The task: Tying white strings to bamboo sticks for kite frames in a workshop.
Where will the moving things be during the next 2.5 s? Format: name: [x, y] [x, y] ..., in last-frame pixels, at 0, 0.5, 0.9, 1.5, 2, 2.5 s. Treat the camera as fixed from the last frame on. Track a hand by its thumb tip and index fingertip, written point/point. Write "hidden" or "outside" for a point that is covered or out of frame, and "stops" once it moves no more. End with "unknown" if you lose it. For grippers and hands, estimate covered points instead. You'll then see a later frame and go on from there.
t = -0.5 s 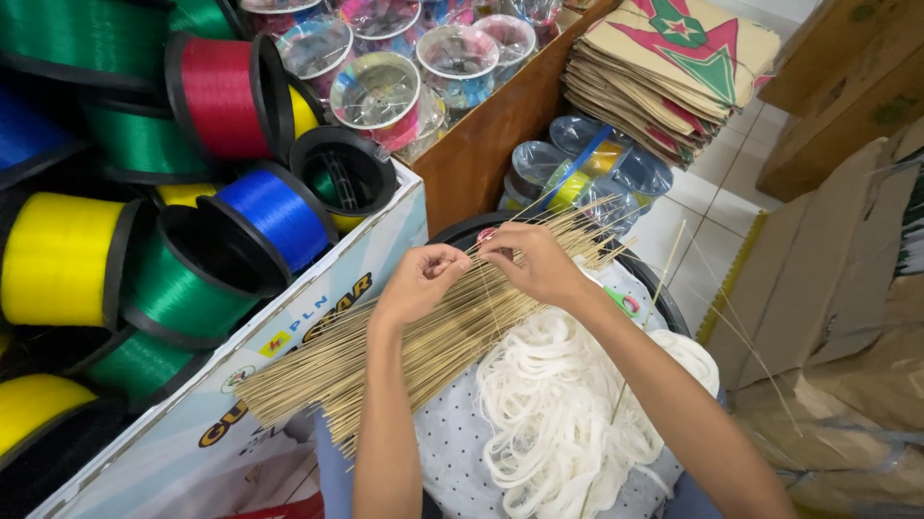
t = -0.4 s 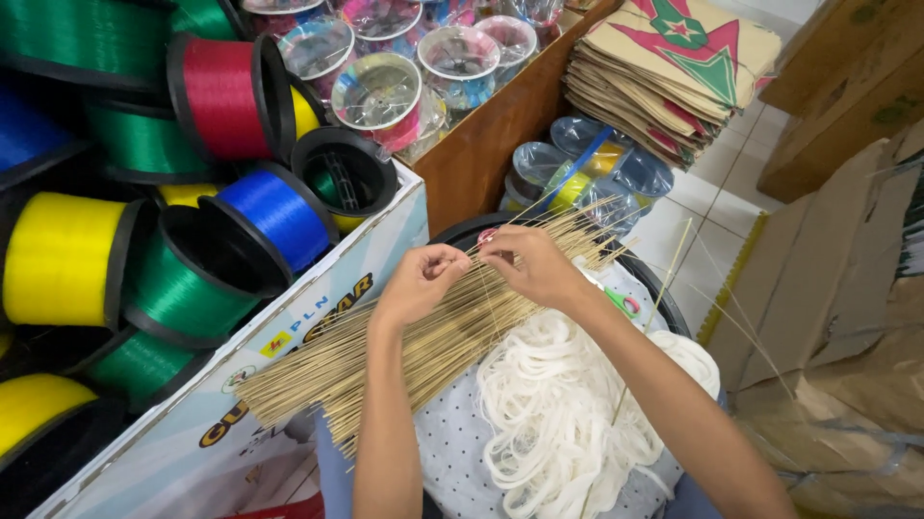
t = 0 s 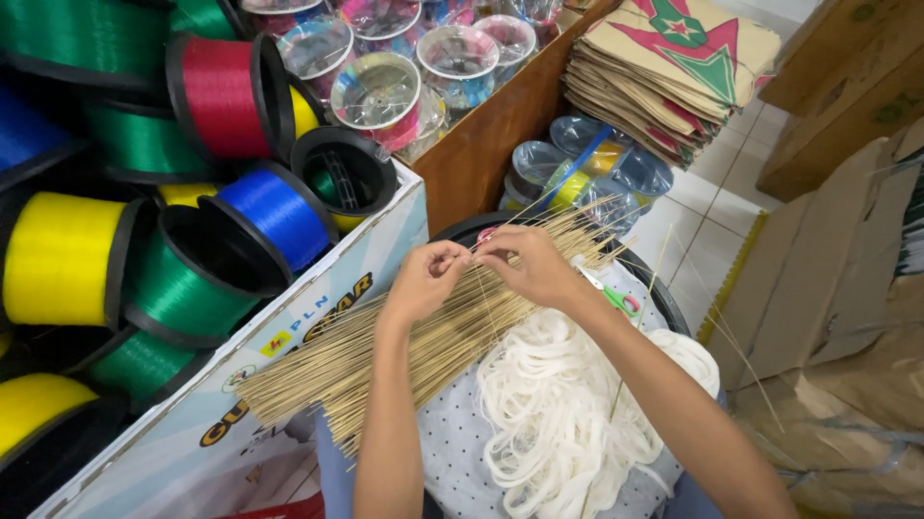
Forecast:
left hand: [469, 264]/[473, 264] [470, 263]/[475, 262] [481, 265]/[487, 265] [484, 258]/[487, 251] [475, 254]/[469, 242] [482, 270]/[482, 255]

